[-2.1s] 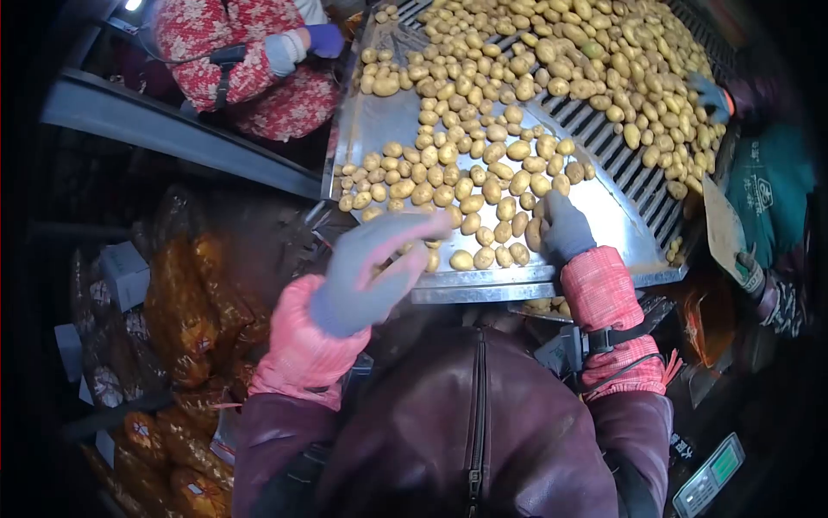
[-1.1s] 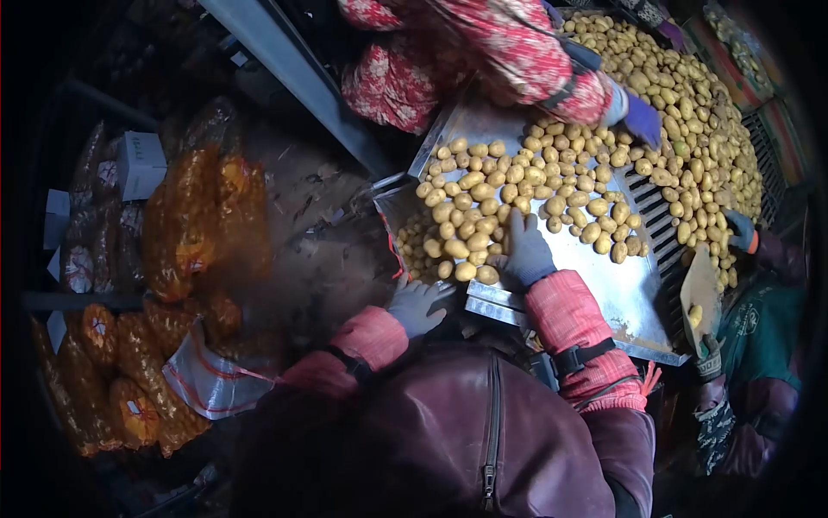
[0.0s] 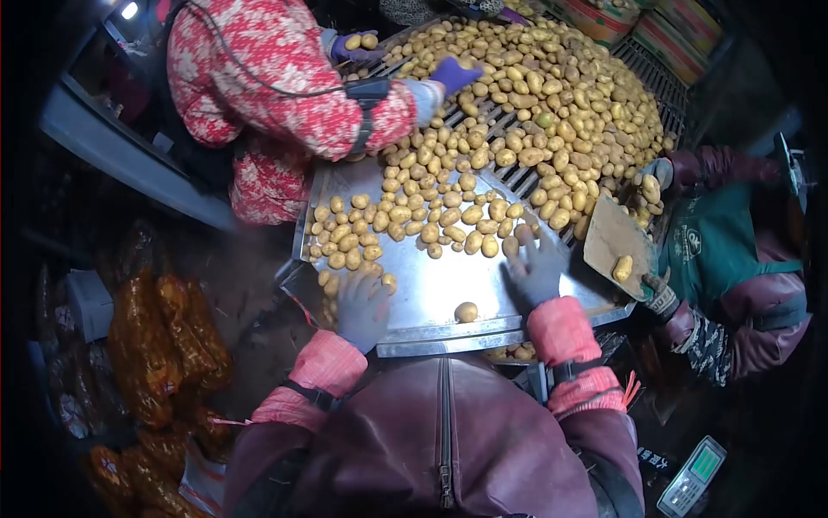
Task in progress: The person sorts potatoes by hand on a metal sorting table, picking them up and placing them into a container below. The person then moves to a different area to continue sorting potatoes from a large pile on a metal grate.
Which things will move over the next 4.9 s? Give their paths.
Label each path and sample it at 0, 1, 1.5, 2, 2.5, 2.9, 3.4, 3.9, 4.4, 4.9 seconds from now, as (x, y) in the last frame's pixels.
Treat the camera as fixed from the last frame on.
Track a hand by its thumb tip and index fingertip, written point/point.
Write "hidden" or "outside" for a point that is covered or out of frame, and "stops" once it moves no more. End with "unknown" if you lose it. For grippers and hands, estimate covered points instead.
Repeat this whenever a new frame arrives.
handful of yellow potatoes: hidden hidden hidden hidden hidden (421, 282) (419, 290) (413, 284) (415, 281) (415, 298)
left hand: (388, 305)/(391, 288) (424, 307)/(433, 286) (425, 304)/(431, 283) (426, 302)/(431, 283) (427, 297)/(429, 281) (424, 253)/(440, 261) (419, 263)/(437, 293) (414, 245)/(439, 276) (414, 247)/(440, 262) (432, 275)/(453, 281)
right hand: (514, 255)/(526, 231) (504, 287)/(503, 265) (528, 185)/(559, 170) (493, 202)/(498, 187) (514, 186)/(517, 165) (455, 244)/(458, 220) (550, 220)/(572, 208) (497, 248)/(506, 232) (542, 280)/(551, 260) (484, 285)/(490, 259)

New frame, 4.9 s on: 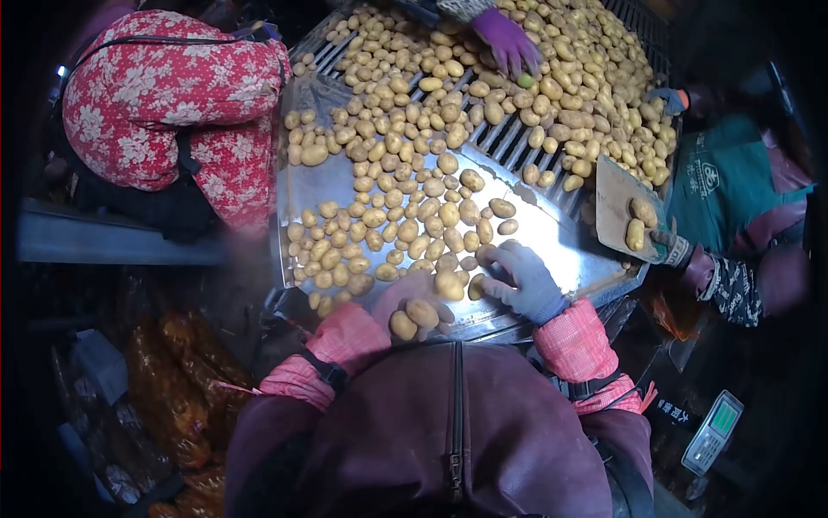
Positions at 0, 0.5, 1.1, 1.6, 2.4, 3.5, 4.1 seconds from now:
handful of yellow potatoes: (413, 319) (419, 302) (404, 288) (410, 286) (431, 296) (641, 380) hidden
large yellow potato: hidden hidden hidden hidden (525, 247) (612, 379) hidden
left hand: (427, 292)/(451, 290) (427, 290)/(442, 293) (408, 269)/(431, 279) (409, 286)/(423, 287) (444, 277)/(461, 279) (645, 365)/(635, 372) (505, 357)/(509, 340)
right hand: (486, 291)/(488, 259) (516, 278)/(507, 261) (447, 165)/(451, 134) (461, 136)/(454, 123) (537, 244)/(516, 221) (633, 373)/(629, 364) (573, 330)/(575, 317)

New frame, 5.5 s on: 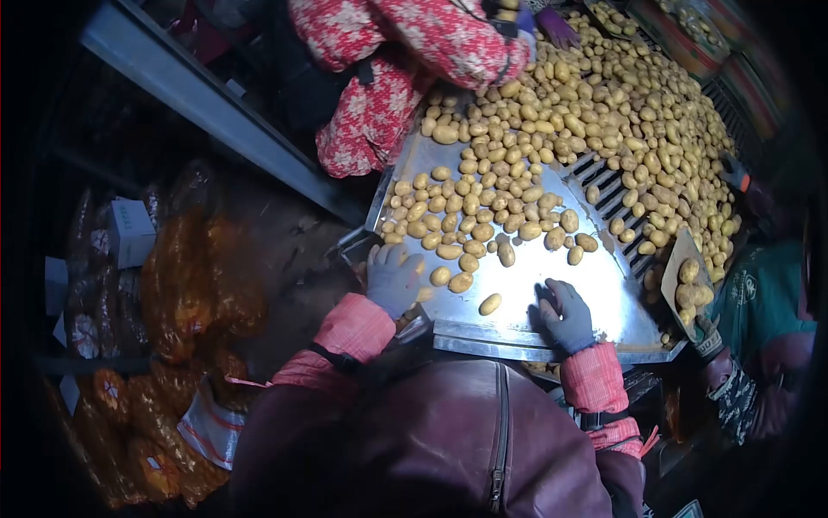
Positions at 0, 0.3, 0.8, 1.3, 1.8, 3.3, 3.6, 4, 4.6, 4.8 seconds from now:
small yellow potato: hidden hidden (580, 297) (658, 297) (634, 398) hidden hidden hidden hidden hidden
left hand: (419, 273)/(419, 255) (454, 224)/(451, 218) (557, 302)/(566, 276) (517, 275)/(523, 259) (513, 323)/(527, 313) (533, 206)/(524, 170) (515, 254)/(520, 227) (491, 192)/(478, 164) (520, 302)/(528, 264) (512, 309)/(524, 279)
right hand: (541, 306)/(547, 284) (544, 318)/(549, 299) (583, 298)/(577, 281) (655, 297)/(661, 287) (644, 400)/(641, 392) (582, 320)/(589, 314) stops

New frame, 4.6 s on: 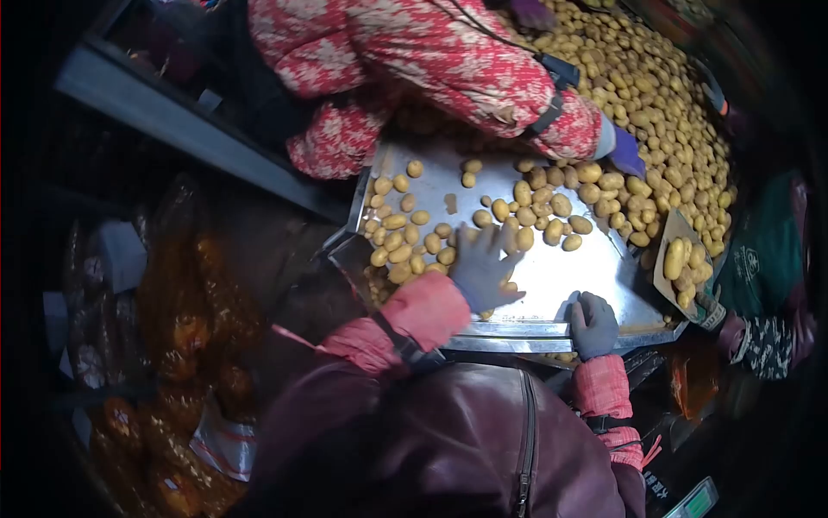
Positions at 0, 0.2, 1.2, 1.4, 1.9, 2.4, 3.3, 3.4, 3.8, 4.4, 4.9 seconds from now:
left hand: (515, 293)/(520, 253) (507, 301)/(517, 269) (442, 212)/(434, 190) (439, 252)/(436, 229) (446, 299)/(443, 283) (400, 260)/(398, 253) (437, 306)/(430, 274) (462, 303)/(458, 264) (473, 268)/(476, 240) (496, 279)/(503, 252) (493, 247)/(497, 237)
right hand: (578, 306)/(584, 297) (577, 307)/(583, 297) (579, 304)/(585, 296) (578, 305)/(585, 296) (578, 305)/(584, 295) (575, 290)/(583, 272) (484, 260)/(482, 229) (501, 270)/(500, 240) (563, 226)/(574, 199) (576, 191)/(581, 166) (528, 214)/(533, 200)

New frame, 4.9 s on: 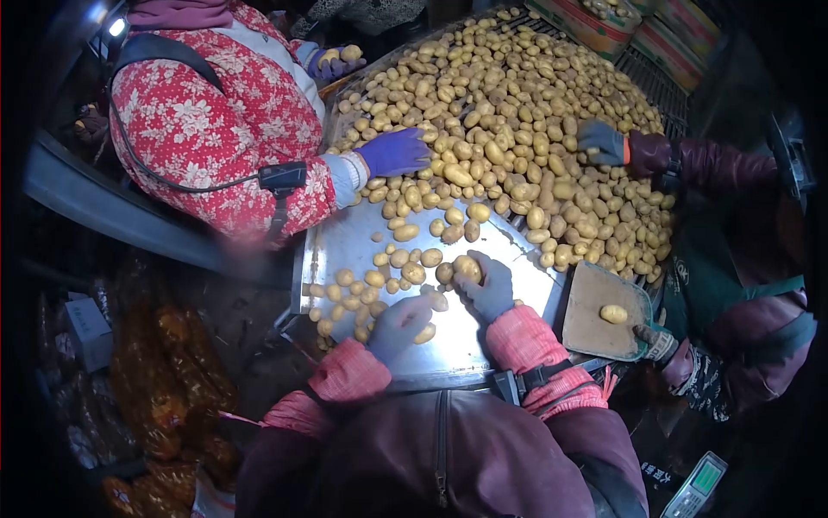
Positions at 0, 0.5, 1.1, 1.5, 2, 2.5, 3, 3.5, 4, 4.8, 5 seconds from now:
handful of yellow potatoes: (467, 269) (417, 325) (412, 319) (408, 323) (407, 321) (408, 325) (423, 352) (425, 362) (417, 367) (410, 373) (413, 372)
round yellow potato: hidden hidden hidden hidden hidden (490, 208) (536, 291) (550, 408) hidden hidden hidden
left hand: (426, 317)/(430, 305) (427, 321)/(437, 303) (413, 295)/(434, 305) (412, 301)/(431, 307) (415, 306)/(430, 306) (413, 302)/(434, 306) (434, 327)/(451, 335) (434, 339)/(443, 342) (416, 338)/(436, 342) (400, 340)/(432, 342) (401, 335)/(426, 351)
right hand: (456, 279)/(460, 262) (444, 190)/(440, 168) (448, 283)/(448, 267) (486, 263)/(494, 238) (491, 205)/(489, 185) (489, 217)/(495, 196) (519, 312)/(539, 269) (548, 418)/(545, 395) (527, 345)/(528, 335) (508, 312)/(521, 295) (511, 305)/(525, 289)

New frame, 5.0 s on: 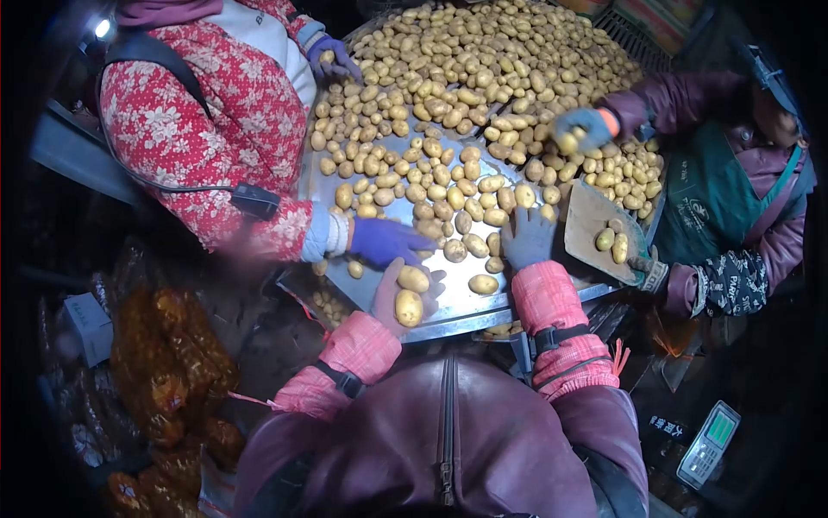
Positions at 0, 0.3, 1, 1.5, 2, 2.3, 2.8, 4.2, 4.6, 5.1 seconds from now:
handful of yellow potatoes: (410, 295) (409, 296) (405, 295) (408, 295) (417, 292) (418, 296) (423, 296) (448, 316) (547, 384) (624, 403)
pair of yellow potatoes: hidden hidden hidden hidden hidden hidden hidden (522, 313) (574, 401) (610, 406)
left hand: (396, 257)/(422, 269) (395, 258)/(424, 276) (391, 256)/(430, 259) (384, 256)/(430, 262) (389, 259)/(433, 259) (391, 262)/(434, 262) (395, 260)/(439, 261) (432, 277)/(467, 281) (562, 356)/(573, 369) (614, 378)/(613, 381)
right hand: (505, 229)/(518, 213) (497, 238)/(514, 222) (465, 250)/(466, 227) (417, 292)/(417, 254) (465, 292)/(470, 284) (490, 249)/(490, 240) (495, 220)/(495, 200) (528, 301)/(509, 297) (575, 399)/(573, 376) (621, 399)/(626, 392)

